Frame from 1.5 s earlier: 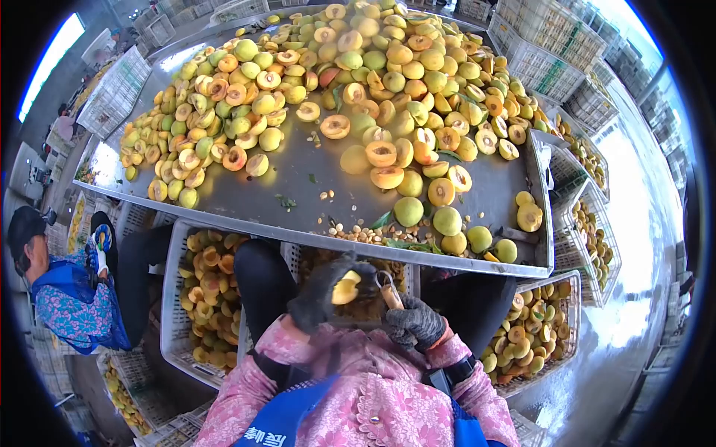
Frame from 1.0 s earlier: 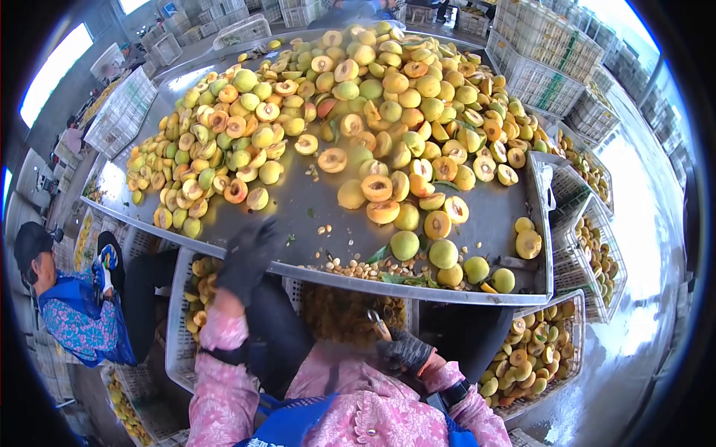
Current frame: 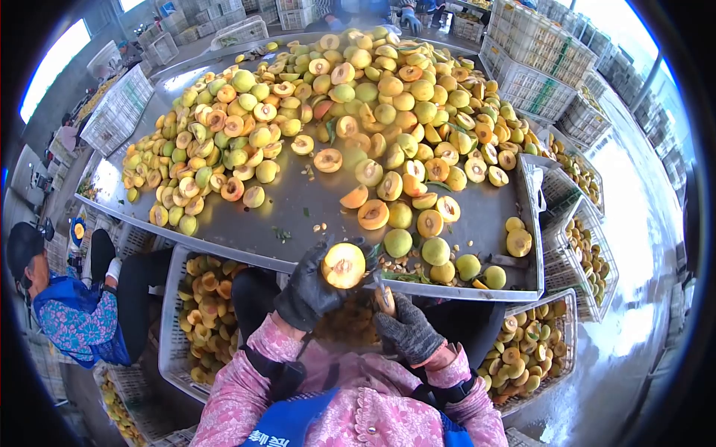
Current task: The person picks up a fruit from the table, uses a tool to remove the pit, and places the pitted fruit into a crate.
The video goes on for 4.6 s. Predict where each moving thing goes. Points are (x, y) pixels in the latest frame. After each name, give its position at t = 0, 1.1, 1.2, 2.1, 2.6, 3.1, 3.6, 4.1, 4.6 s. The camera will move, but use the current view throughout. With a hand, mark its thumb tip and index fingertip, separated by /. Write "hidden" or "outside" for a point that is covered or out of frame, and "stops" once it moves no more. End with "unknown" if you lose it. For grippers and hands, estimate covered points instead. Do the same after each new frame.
wooden-handled pitting tool: (384, 296) (390, 288) (380, 307) (366, 304) (355, 306) (353, 312) (339, 321) (335, 324) (330, 322)
pale yellow peach half: (343, 266) (351, 289) (346, 288) (351, 300) (347, 299) (342, 303) (335, 308) stops
left hand: (331, 243)/(358, 239) (359, 285)/(365, 274) (349, 276)/(359, 266) (340, 286)/(355, 270) (334, 279)/(356, 270) (338, 287)/(350, 279) (335, 308)/(335, 290) (328, 306)/(330, 291) (326, 301)/(325, 284)
right hand: (378, 322)/(374, 306) (383, 314)/(387, 297) (375, 333)/(377, 319) (357, 331)/(356, 309) (346, 337)/(344, 325) (344, 339)/(346, 324) (335, 343)/(338, 323) (330, 349)/(324, 341) (323, 334)/(325, 337)

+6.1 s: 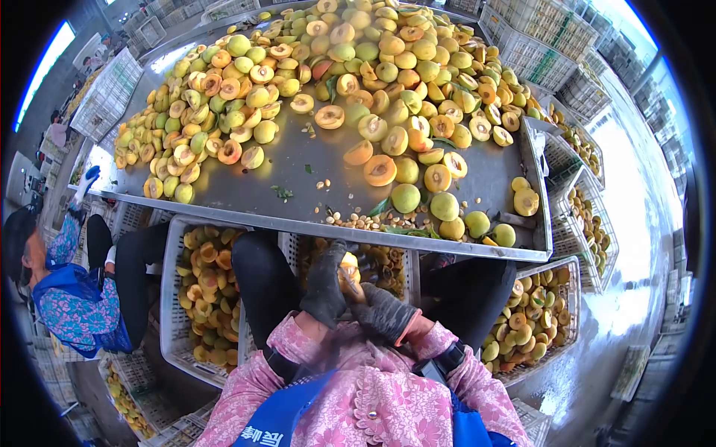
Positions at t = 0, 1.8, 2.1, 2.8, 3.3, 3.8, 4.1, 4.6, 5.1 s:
wooden-handled pitting tool: (351, 287) (414, 264) (392, 261) (379, 255) (370, 259) (368, 250) (363, 261) (369, 277) (356, 282)
orange peach half with dark center: (380, 170) (354, 198) (362, 234) (373, 252) (363, 252) (363, 248) (362, 253) (349, 270) (352, 276)
left hand: (345, 263)/(345, 250) (379, 199)/(377, 177) (381, 236)/(375, 206) (367, 235)/(380, 218) (357, 234)/(370, 222) (354, 231)/(364, 214) (362, 240)/(367, 221) (359, 259)/(369, 248) (349, 257)/(354, 249)
right hand: (348, 308)/(348, 298) (410, 288)/(407, 277) (396, 297)/(389, 287) (376, 289)/(375, 253) (361, 291)/(369, 250) (361, 284)/(363, 251) (355, 286)/(351, 272) (362, 311)/(356, 282) (357, 303)/(364, 291)

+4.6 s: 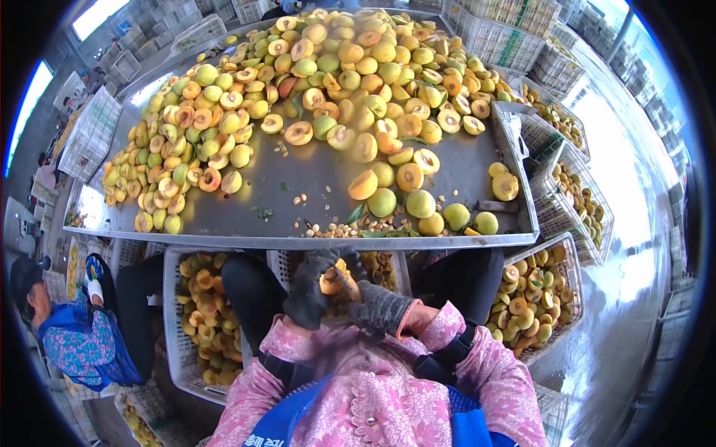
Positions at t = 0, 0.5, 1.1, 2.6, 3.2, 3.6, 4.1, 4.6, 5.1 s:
wooden-handled pitting tool: (348, 283) (342, 289) (337, 295) (340, 299) (338, 293) (335, 297) (334, 297) (337, 303) (333, 300)
orange peach half with dark center: (332, 278) (335, 284) (328, 289) (330, 291) (331, 287) (328, 284) (327, 286) (331, 295) (330, 288)
left hand: (337, 267)/(347, 255) (328, 266)/(333, 258) (334, 287)/(337, 272) (334, 284)/(339, 272) (328, 272)/(338, 267) (325, 274)/(334, 266) (328, 279)/(337, 270) (336, 282)/(347, 284) (328, 272)/(341, 269)
right hand: (344, 316)/(337, 289) (345, 310)/(351, 297) (331, 328)/(324, 314) (329, 324)/(323, 310) (326, 319)/(334, 308) (331, 323)/(322, 316) (330, 325)/(322, 319) (326, 324)/(325, 314) (337, 328)/(324, 321)

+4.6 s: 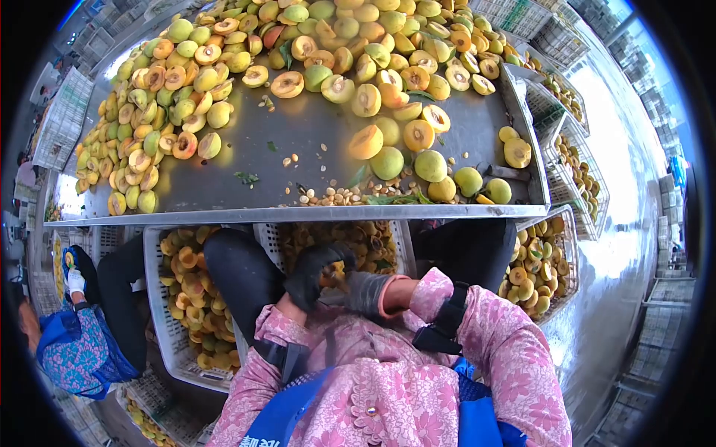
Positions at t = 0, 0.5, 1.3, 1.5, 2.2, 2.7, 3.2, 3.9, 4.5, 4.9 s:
wooden-handled pitting tool: (339, 280) (333, 276) hidden hidden hidden (393, 263) (417, 209) (382, 219) (384, 247) (373, 236)
orange peach half with dark center: (332, 272) (330, 263) (309, 257) (261, 274) hidden hidden hidden hidden hidden hidden
orange-yellow peach half: (365, 142) (365, 142) (365, 142) (365, 142) (371, 147) (350, 163) (355, 221) (369, 246) (357, 236) (362, 233)
left hand: (338, 257)/(350, 259) (327, 245)/(341, 241) (298, 237)/(306, 228) (266, 262)/(267, 241) (373, 143)/(395, 127) (359, 157)/(354, 145) (382, 236)/(378, 197) (382, 248)/(380, 222) (372, 244)/(368, 216) (367, 235)/(366, 210)
right hand: (328, 306)/(325, 292) (339, 308)/(325, 301) (366, 262)/(365, 247) (380, 277)/(379, 266) (392, 280)/(393, 267) (393, 282)/(396, 270) (403, 243)/(407, 229) (377, 249)/(382, 232) (383, 282)/(393, 258) (375, 270)/(370, 236)

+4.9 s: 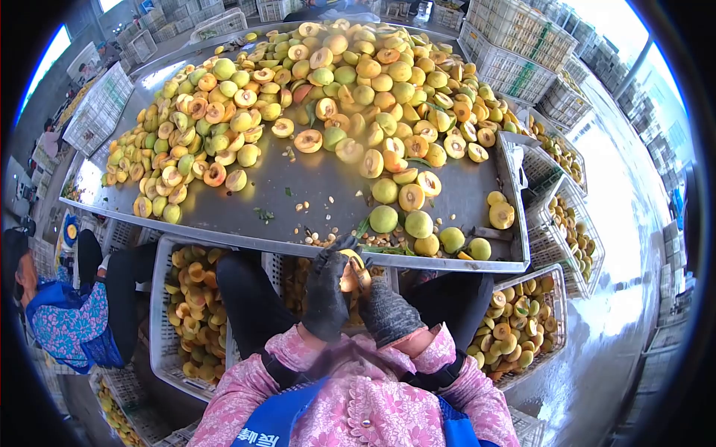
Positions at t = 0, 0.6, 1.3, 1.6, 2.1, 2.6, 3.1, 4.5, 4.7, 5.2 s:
wooden-handled pitting tool: (360, 275) (345, 279) (334, 296) (329, 296) (328, 300) (326, 294) (329, 300) (366, 293) (365, 305) (372, 291)
orange-yellow peach half: (350, 270) (340, 272) (328, 285) (324, 285) (325, 288) (323, 284) (328, 290) (225, 288) hidden hidden
left hand: (352, 270)/(354, 250) (340, 262)/(344, 250) (331, 280)/(331, 269) (327, 280)/(323, 272) (322, 281)/(319, 270) (321, 283)/(317, 268) (330, 287)/(328, 279) (208, 272)/(225, 262) (190, 257)/(188, 255) (316, 137)/(309, 133)
right hand: (358, 303)/(357, 275) (341, 306)/(343, 285) (339, 320)/(342, 305) (326, 320)/(331, 306) (320, 326)/(324, 308) (311, 319)/(322, 321) (328, 329)/(317, 313) (366, 317)/(363, 314) (366, 321)/(365, 319) (360, 312)/(355, 302)

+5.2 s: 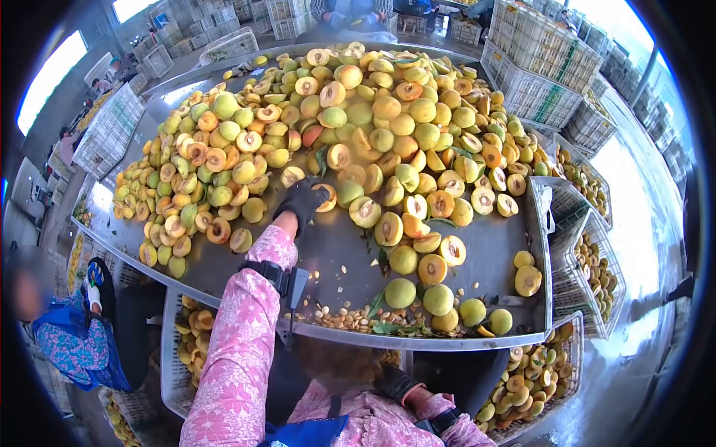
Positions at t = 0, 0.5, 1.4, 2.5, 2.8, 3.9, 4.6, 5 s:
wooden-handled pitting tool: (383, 363) (393, 358) (423, 345) (419, 352) (413, 353) (368, 376) (354, 368) (350, 371)
large orange peach half: (322, 198) (364, 285) (397, 365) (388, 363) (389, 366) (327, 362) (339, 371) (335, 376)
left hand: (327, 194)/(320, 186) (322, 249)/(328, 241) (395, 370)/(394, 335) (373, 372)/(367, 353) (373, 369)/(375, 357) (334, 360)/(342, 338) (339, 367)/(349, 358) (347, 373)/(349, 357)
right hand: (371, 378)/(366, 367) (380, 384)/(381, 361) (403, 370)/(400, 343) (394, 364)/(391, 346) (388, 366)/(384, 349) (368, 402)/(370, 383) (353, 393)/(353, 372) (348, 398)/(347, 379)

